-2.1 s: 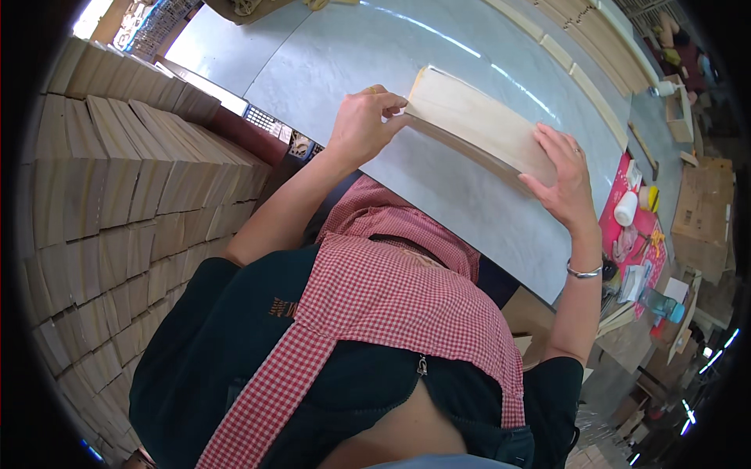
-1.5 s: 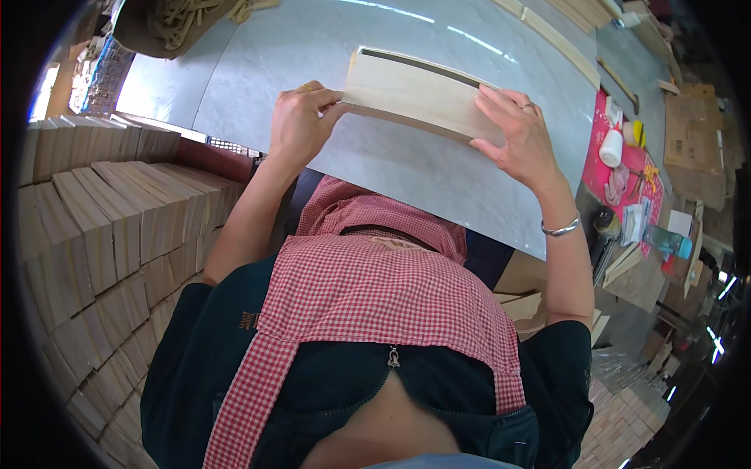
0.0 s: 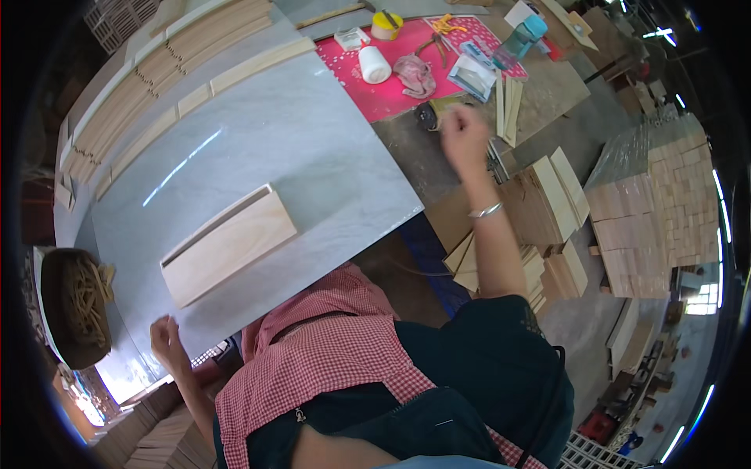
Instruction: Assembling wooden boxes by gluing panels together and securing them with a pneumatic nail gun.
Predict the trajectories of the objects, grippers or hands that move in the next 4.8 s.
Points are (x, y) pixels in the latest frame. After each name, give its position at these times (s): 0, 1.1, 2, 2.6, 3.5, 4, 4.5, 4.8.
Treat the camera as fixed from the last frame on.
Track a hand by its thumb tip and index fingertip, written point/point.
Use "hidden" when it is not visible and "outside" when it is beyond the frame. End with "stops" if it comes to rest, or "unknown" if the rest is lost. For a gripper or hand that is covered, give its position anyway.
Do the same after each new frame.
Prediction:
thin wooden strip: (500, 108) (198, 168) (196, 219) (205, 213) (214, 213) (214, 209) (220, 212) (220, 214)
left hand: (172, 319)/(172, 319) (230, 212)/(237, 191) (158, 256)/(165, 251) (159, 247)/(162, 240) (168, 249)/(169, 241) (164, 244)/(165, 235) (169, 250)/(171, 244) (165, 260)/(168, 253)
right hand: (446, 124)/(449, 117) (293, 201)/(280, 179) (268, 166)/(266, 162) (273, 162)/(270, 158) (278, 171)/(275, 168) (275, 167)/(273, 165) (283, 169)/(283, 165) (297, 177)/(296, 169)

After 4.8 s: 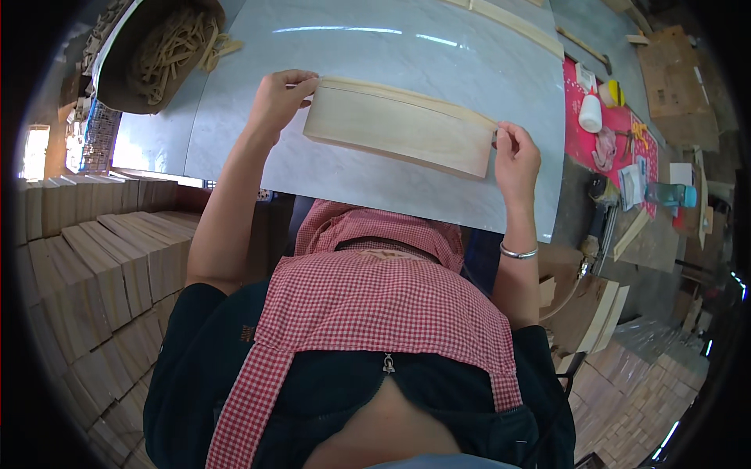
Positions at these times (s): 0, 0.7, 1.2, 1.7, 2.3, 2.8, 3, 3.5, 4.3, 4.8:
long wooden box: (400, 127) (400, 126) (389, 132) (391, 131) (380, 127) (381, 130) stops
thin wooden strip: (408, 96) (407, 97) (396, 100) (395, 99) (372, 99) stops
left hand: (314, 84)/(316, 80) (310, 96)/(315, 90) (300, 116)/(304, 108) (304, 114)/(294, 90) (440, 167)/(443, 131) (446, 168)/(447, 133) (447, 168)/(446, 133) (445, 170)/(444, 133) (445, 168)/(447, 130) (446, 167)/(448, 129)
right hand: (498, 134)/(499, 127) (484, 144)/(490, 134) (475, 136)/(483, 125) (481, 137)/(478, 135) (485, 168)/(485, 166) (476, 177)/(483, 180) (477, 177)/(482, 181) (480, 177)/(483, 184) (476, 132)/(478, 122) (483, 166)/(483, 161)

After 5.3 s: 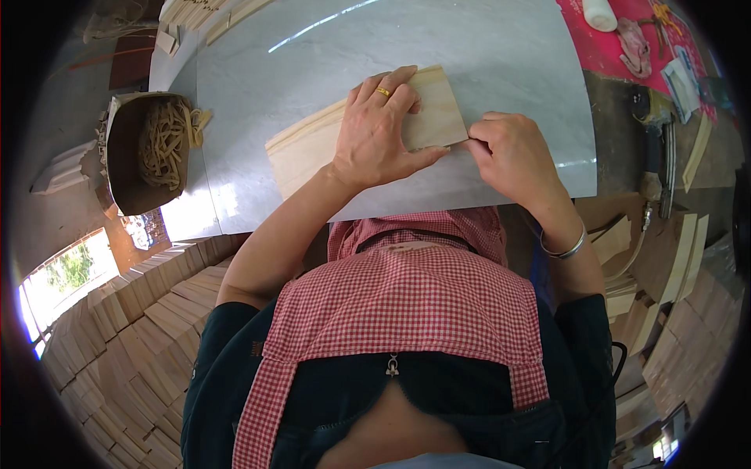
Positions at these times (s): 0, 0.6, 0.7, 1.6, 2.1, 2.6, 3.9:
long wooden box: (365, 129) (369, 134) (370, 136) (380, 125) (391, 119) (394, 119) hidden
thin wooden strip: (340, 106) (350, 102) (350, 104) (365, 90) (374, 81) (380, 81) hidden
yellow pneumatic nail gun: (650, 109) (650, 109) (650, 109) (656, 109) (613, 136) (573, 143) (546, 49)
left hand: (436, 148)/(411, 112) (439, 146)/(415, 113) (439, 144)/(414, 112) (443, 132)/(423, 94) (449, 128)/(430, 90) (454, 129)/(433, 90) unknown
right hand: (477, 142)/(487, 151) (478, 144)/(489, 151) (478, 144)/(487, 149) (652, 129)/(666, 136) (588, 183)/(603, 177) (529, 191)/(545, 192) (510, 103)/(534, 112)

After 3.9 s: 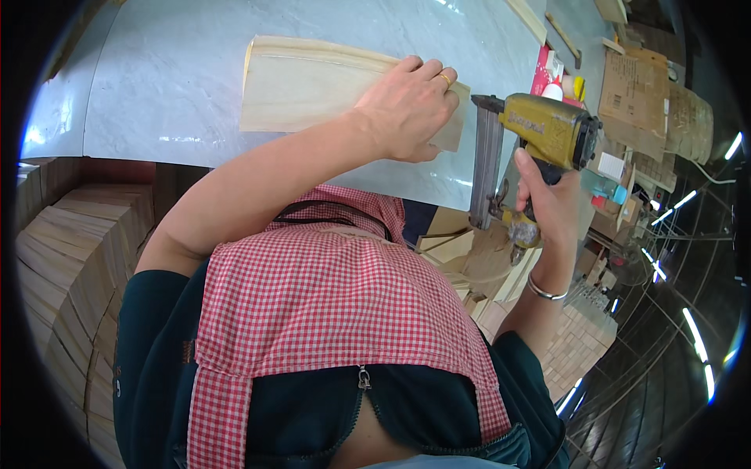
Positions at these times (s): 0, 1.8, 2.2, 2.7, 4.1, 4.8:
long wooden box: hidden (386, 83) (384, 82) (374, 82) (364, 79) (367, 85)
thin wooden strip: hidden (398, 50) (395, 50) (381, 51) (367, 48) (348, 44)
yellow pneumatic nail gun: (542, 131) (507, 160) (506, 160) (496, 164) (404, 102) (428, 46)
right hand: (518, 154)/(520, 163) (485, 182)/(495, 180) (483, 186)/(491, 184) (468, 192)/(483, 187) (395, 155)/(418, 136) (423, 104)/(445, 93)

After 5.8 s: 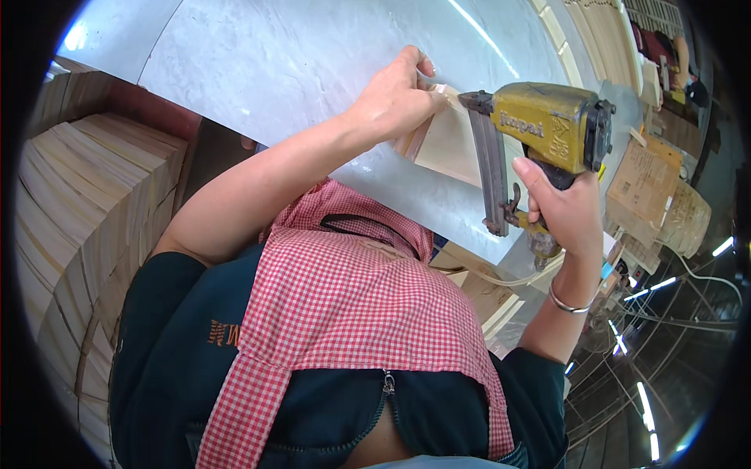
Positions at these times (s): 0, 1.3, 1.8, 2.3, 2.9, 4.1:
long wooden box: (455, 141) (470, 145) (495, 142) (522, 139) (443, 81) (432, 63)
thin wooden strip: (452, 96) (447, 97) (484, 125) (521, 156) hidden hidden
yellow pneumatic nail gun: (542, 127) (571, 177) (571, 173) (555, 240) (544, 236) (544, 236)
left hand: (435, 101)/(425, 80) (459, 169)/(496, 136) unknown
right hand: (519, 164)/(529, 160) (547, 197)/(548, 199) (552, 198)/(556, 198) (535, 254)/(552, 247) (517, 194)/(519, 183) (459, 81)/(451, 68)

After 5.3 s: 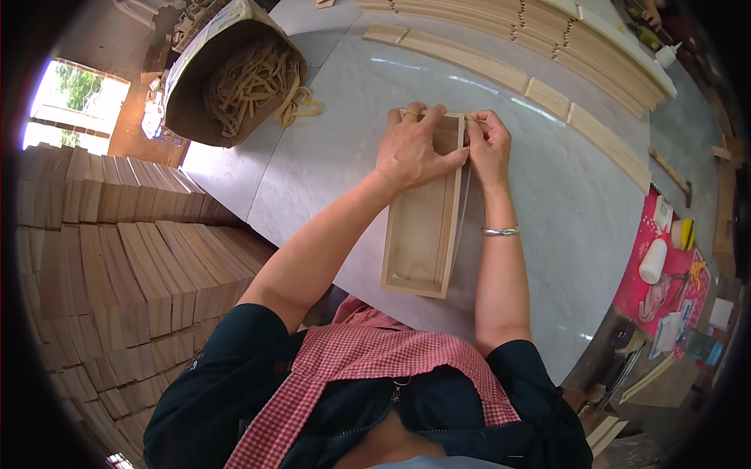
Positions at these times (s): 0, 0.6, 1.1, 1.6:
long wooden box: (424, 205) (435, 194) (453, 205) (456, 196)
left hand: (461, 151)/(439, 109) (397, 145)/(406, 146) (414, 125)/(423, 141) (414, 103)/(422, 122)
right hand: (474, 123)/(469, 119) (466, 133)/(479, 109) (473, 190)/(474, 169) (477, 180)/(476, 165)

